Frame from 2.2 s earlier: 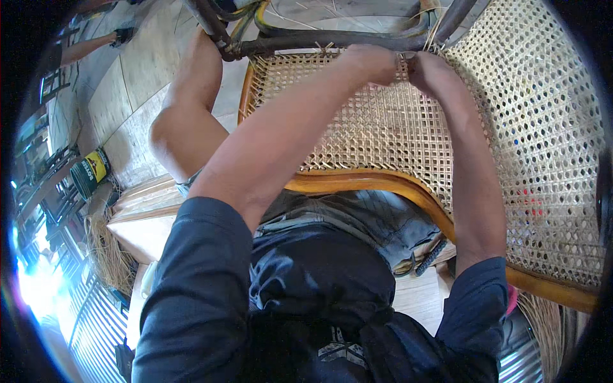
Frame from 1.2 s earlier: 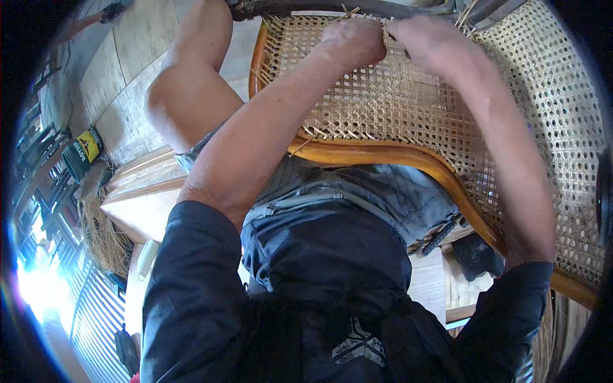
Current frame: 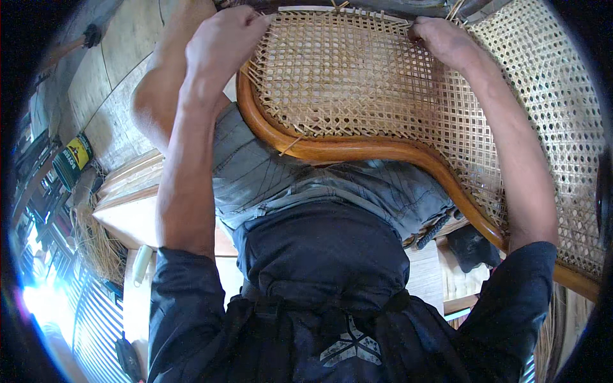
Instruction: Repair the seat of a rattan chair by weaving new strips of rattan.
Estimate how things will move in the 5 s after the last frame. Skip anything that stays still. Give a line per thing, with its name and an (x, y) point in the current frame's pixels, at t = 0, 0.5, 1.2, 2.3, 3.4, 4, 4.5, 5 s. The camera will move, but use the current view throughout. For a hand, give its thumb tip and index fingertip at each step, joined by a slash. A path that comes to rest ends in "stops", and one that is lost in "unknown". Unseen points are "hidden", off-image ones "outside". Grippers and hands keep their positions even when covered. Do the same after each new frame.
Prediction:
thin rattan strip: (335, 21) (324, 89) (277, 85) (420, 17) (402, 49) (417, 50) (406, 50) (392, 45)
left hand: (267, 18)/(253, 24) (237, 133)/(228, 141) (224, 105)/(221, 116) (377, 35)/(364, 39) (373, 39)/(372, 38) (395, 45)/(393, 41) (392, 49)/(386, 45) (371, 37)/(366, 36)
right hand: (426, 37)/(414, 34) (422, 40)/(425, 37) (318, 64)/(345, 68) (432, 18)/(428, 20) (426, 53)/(428, 56) (423, 51)/(425, 48) (415, 46)/(418, 44) (400, 40)/(403, 36)

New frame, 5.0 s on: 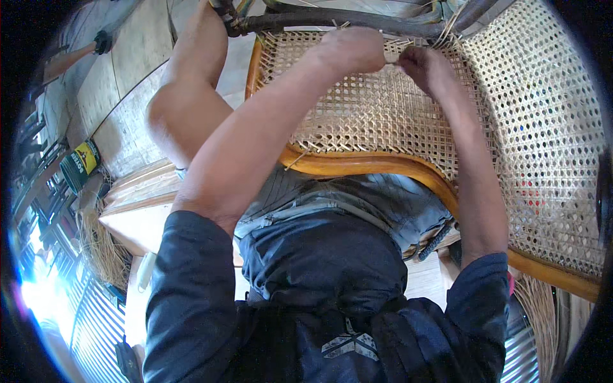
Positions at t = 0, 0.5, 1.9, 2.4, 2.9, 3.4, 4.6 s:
thin rattan strip: (391, 63) (406, 64) (385, 58) (402, 59) (406, 64) (382, 78) (357, 99)
small pointed metal tool: hidden hidden (358, 60) (395, 47) (388, 53) (342, 78) (289, 147)
left hand: (371, 56)/(366, 55) (388, 68)/(385, 66) (351, 69)/(348, 64) (389, 67)/(383, 69) (369, 71)/(368, 77) (342, 97)/(331, 102) (294, 154)/(285, 161)
right hand: (398, 58)/(401, 54) (407, 69)/(410, 67) (428, 63)/(419, 60) (415, 60)/(422, 61) (426, 56)/(427, 57) (421, 63)/(424, 61) (429, 62)/(425, 53)

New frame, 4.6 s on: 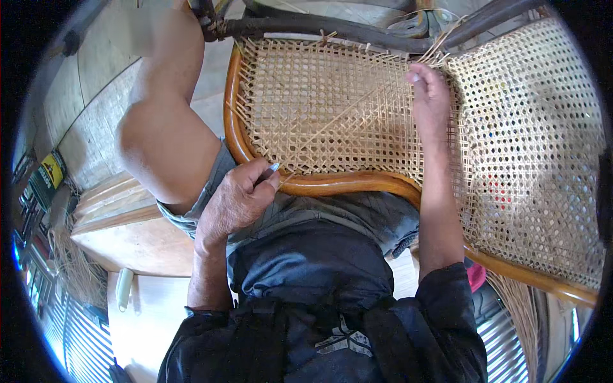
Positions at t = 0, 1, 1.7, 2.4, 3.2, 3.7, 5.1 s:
thin rattan strip: (340, 117) (308, 127) (304, 128) (339, 91) (375, 59) (372, 77) (374, 83)
small pointed metal tool: (271, 169) (255, 150) (233, 135) (271, 101) (315, 33) hidden hidden
left hand: (277, 177)/(267, 184) (274, 152)/(275, 160) (251, 138)/(258, 144) (297, 111)/(297, 125) (338, 53)/(337, 61) (341, 74)/(334, 67) (354, 83)/(347, 78)
right hand: (411, 76)/(408, 66) (389, 369)/(376, 335) (303, 156)/(316, 124) (380, 69)/(370, 58) (404, 77)/(402, 80) (399, 92)/(400, 93) (393, 87)/(393, 85)

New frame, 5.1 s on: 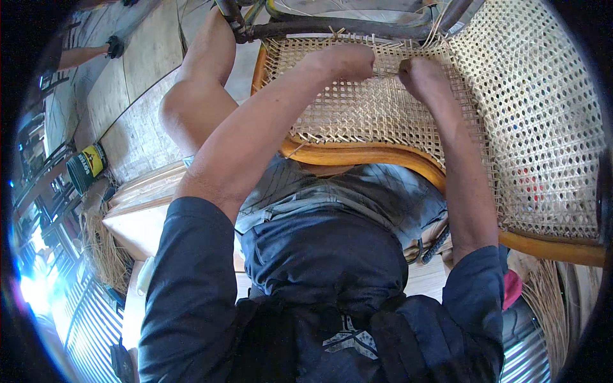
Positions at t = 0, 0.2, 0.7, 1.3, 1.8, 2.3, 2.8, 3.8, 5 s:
thin rattan strip: (386, 73) (384, 73) (372, 66) (377, 74) (380, 79) (377, 77) (366, 76) (383, 74) (363, 84)
small pointed metal tool: hidden hidden hidden hidden hidden hidden hidden (358, 73) (333, 84)
left hand: (367, 73)/(361, 70) (372, 73)/(359, 68) (358, 66)/(347, 61) (365, 73)/(366, 71) (364, 75)/(361, 74) (360, 80)/(356, 78) (342, 73)/(330, 66) (354, 84)/(345, 82) (328, 98)/(318, 105)
right hand: (404, 75)/(406, 75) (396, 72)/(397, 70) (377, 71)/(380, 68) (386, 79)/(386, 75) (384, 77)/(387, 74) (379, 75)/(387, 73) (382, 76)/(384, 72) (401, 70)/(411, 79) (395, 69)/(385, 66)

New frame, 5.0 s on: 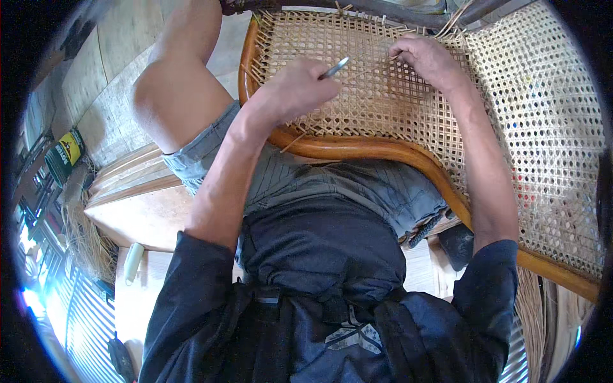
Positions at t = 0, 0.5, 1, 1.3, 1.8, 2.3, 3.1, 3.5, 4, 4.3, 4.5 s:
thin rattan strip: (369, 70) (351, 87) (343, 93) (337, 96) hidden hidden hidden hidden hidden hidden hidden
small pointed metal tool: (336, 68) (300, 110) (288, 117) (298, 136) hidden hidden hidden hidden hidden hidden hidden
round dark disc: hidden hidden hidden hidden hidden (444, 210) (389, 172) (392, 180) (381, 179) (370, 178) (379, 169)
small dark pad: hidden hidden hidden hidden hidden hidden (391, 234) (384, 234) (376, 235) (376, 216) (375, 199)
left hand: (331, 84)/(317, 90) (302, 122)/(289, 130) (292, 128)/(281, 137) (302, 144)/(289, 151) (273, 129)/(273, 134) (374, 208)/(379, 188) (392, 177)/(388, 156) (395, 185)/(390, 163) (381, 182)/(378, 165) (368, 176)/(370, 150) (367, 162)/(365, 137)
right hand: (403, 56)/(392, 51) (399, 59)/(394, 55) (390, 56)/(393, 52) (407, 65)/(405, 66) (443, 218)/(443, 216) (450, 213)/(454, 207) (411, 226)/(420, 227) (406, 227)/(415, 227) (373, 240)/(375, 235) (383, 243)/(380, 239) (381, 237)/(379, 235)

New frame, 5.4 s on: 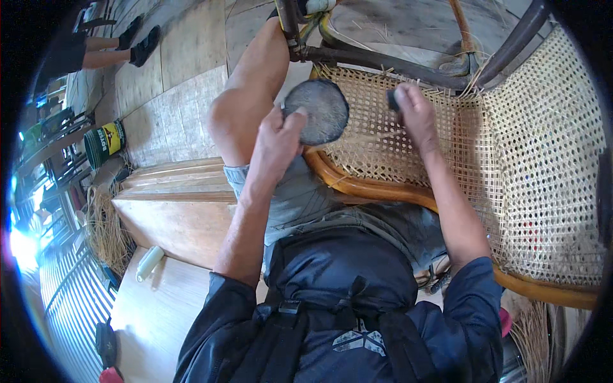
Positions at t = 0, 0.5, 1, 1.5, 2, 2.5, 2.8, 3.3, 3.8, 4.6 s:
thin rattan strip: (369, 124) (394, 131) (391, 167) (408, 90) (327, 166) (419, 117) (400, 128) (420, 163) (446, 90) (442, 84)
round dark disc: (316, 112) (385, 125) (403, 107) (435, 82) (282, 89) (396, 119) (391, 123) (403, 106) (437, 88) (476, 26)
small dark pad: (393, 100) (421, 130) (420, 117) (436, 110) (330, 140) (475, 47) (420, 127) (418, 111) hidden hidden
left hand: (307, 108)/(308, 111) (378, 134)/(371, 134) (393, 106)/(386, 103) (400, 108)/(387, 99) (276, 89)/(271, 83) (388, 120)/(378, 104) (387, 124)/(380, 113) (406, 108)/(402, 96) (426, 113)/(425, 113) (423, 115)/(428, 121)
right hand: (393, 94)/(394, 95) (420, 127)/(416, 125) (410, 109)/(403, 101) (440, 93)/(438, 90) (338, 143)/(335, 135) (480, 53)/(467, 50) (417, 123)/(417, 123) (410, 113)/(406, 102) (437, 98)/(438, 88) (473, 42)/(478, 39)

